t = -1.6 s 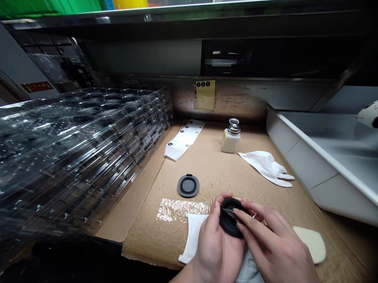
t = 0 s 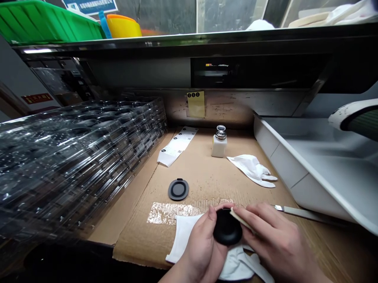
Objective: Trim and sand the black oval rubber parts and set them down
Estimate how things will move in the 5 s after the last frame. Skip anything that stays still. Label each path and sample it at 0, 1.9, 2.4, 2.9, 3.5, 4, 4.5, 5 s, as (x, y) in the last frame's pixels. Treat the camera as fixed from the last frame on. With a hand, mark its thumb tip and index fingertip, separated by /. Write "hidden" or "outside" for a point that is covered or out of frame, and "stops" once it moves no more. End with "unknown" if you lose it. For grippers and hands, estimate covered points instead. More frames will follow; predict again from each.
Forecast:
black oval rubber part: (227, 226) (239, 185) (237, 181) stops
black oval rubber part: (178, 189) (178, 189) (181, 191) (225, 222) (223, 224) (241, 240) (246, 246) (245, 246)
metal utility knife: (310, 215) (310, 215) (310, 215) (310, 215) (298, 224) (304, 226) (337, 251) (359, 255)
cream half-round sanding pad: (245, 222) (277, 228) stops
left hand: (213, 206)/(231, 205) (210, 204)/(222, 210) unknown
right hand: (248, 227)/(235, 212) (235, 174)/(237, 178) (179, 178)/(184, 177) (291, 207)/(269, 200) (306, 221)/(285, 219) (301, 231)/(280, 215) (301, 255)/(274, 236) (297, 249)/(278, 238)

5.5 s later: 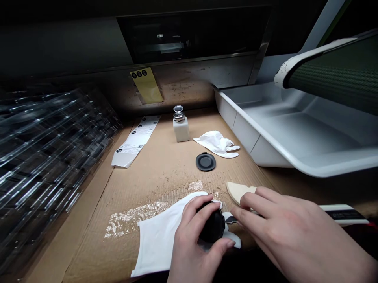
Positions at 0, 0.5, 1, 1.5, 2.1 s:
metal utility knife: (307, 216) (309, 217) (282, 209) (305, 222) (310, 220)
right hand: (249, 220)/(242, 218) (248, 225)/(244, 221) (246, 208)/(239, 204) (246, 225)/(238, 217) (242, 225)/(239, 219)

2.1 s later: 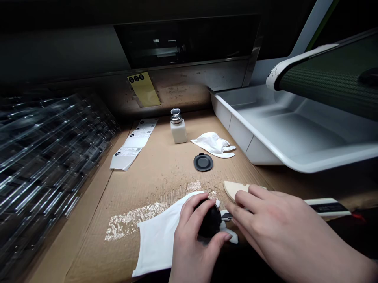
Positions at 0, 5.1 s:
black oval rubber part: (209, 219) (199, 217)
metal utility knife: (295, 211) (242, 200)
left hand: (225, 231)/(215, 202) (196, 236)/(203, 196)
right hand: (238, 221)/(235, 215) (251, 205)/(228, 195)

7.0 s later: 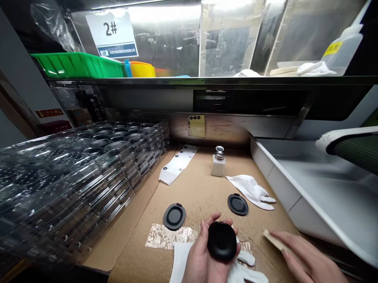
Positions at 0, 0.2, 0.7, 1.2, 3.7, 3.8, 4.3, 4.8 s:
cream half-round sanding pad: (281, 246) (286, 244) (236, 236) (239, 240) (239, 259) (241, 243) (237, 255) (246, 249)
left hand: (206, 220)/(217, 216) (206, 222)/(220, 217) (208, 223)/(223, 221) (210, 223)/(225, 221) (211, 222)/(226, 223) (212, 222)/(227, 223) (213, 224)/(228, 224) (211, 223)/(226, 221)
right hand: (283, 255)/(271, 234) (282, 244)/(277, 230) (246, 245)/(233, 232) (248, 246)/(234, 235) (252, 279)/(237, 262) (253, 252)/(239, 238) (254, 278)/(237, 258) (263, 257)/(250, 248)

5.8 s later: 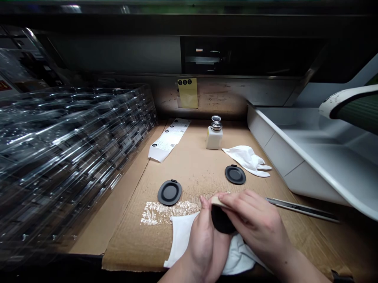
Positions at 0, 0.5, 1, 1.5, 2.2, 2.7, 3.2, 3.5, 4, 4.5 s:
cream half-round sanding pad: (223, 203) (253, 210) (218, 194) (219, 204) (219, 201) (236, 216) (226, 219) (243, 221) (228, 227) (230, 229)
right hand: (228, 210)/(217, 203) (260, 218)/(249, 208) (229, 199)/(222, 188) (228, 216)/(217, 205) (227, 213)/(217, 201) (239, 217)/(234, 205) (230, 224)/(222, 212) (253, 231)/(241, 220) (244, 241)/(228, 227) (247, 242)/(228, 228)

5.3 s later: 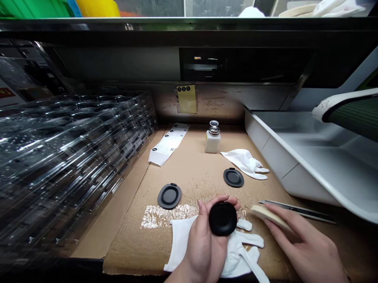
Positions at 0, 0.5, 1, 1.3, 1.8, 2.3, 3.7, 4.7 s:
cream half-round sanding pad: (270, 219) (238, 222) (270, 205) (266, 199) (255, 221) (248, 215) (217, 224) (262, 215)
left hand: (200, 200)/(225, 198) (210, 202)/(229, 198) (209, 200)/(226, 198) (205, 199)/(227, 198) (203, 203)/(231, 201) (201, 201)/(226, 199) (206, 202)/(222, 201) (201, 199)/(222, 197)
right hand: (270, 222)/(266, 207) (255, 243)/(239, 223) (277, 217)/(271, 203) (273, 213)/(264, 198) (243, 214)/(233, 207) (238, 209)/(231, 202) (227, 239)/(216, 223) (261, 226)/(254, 215)

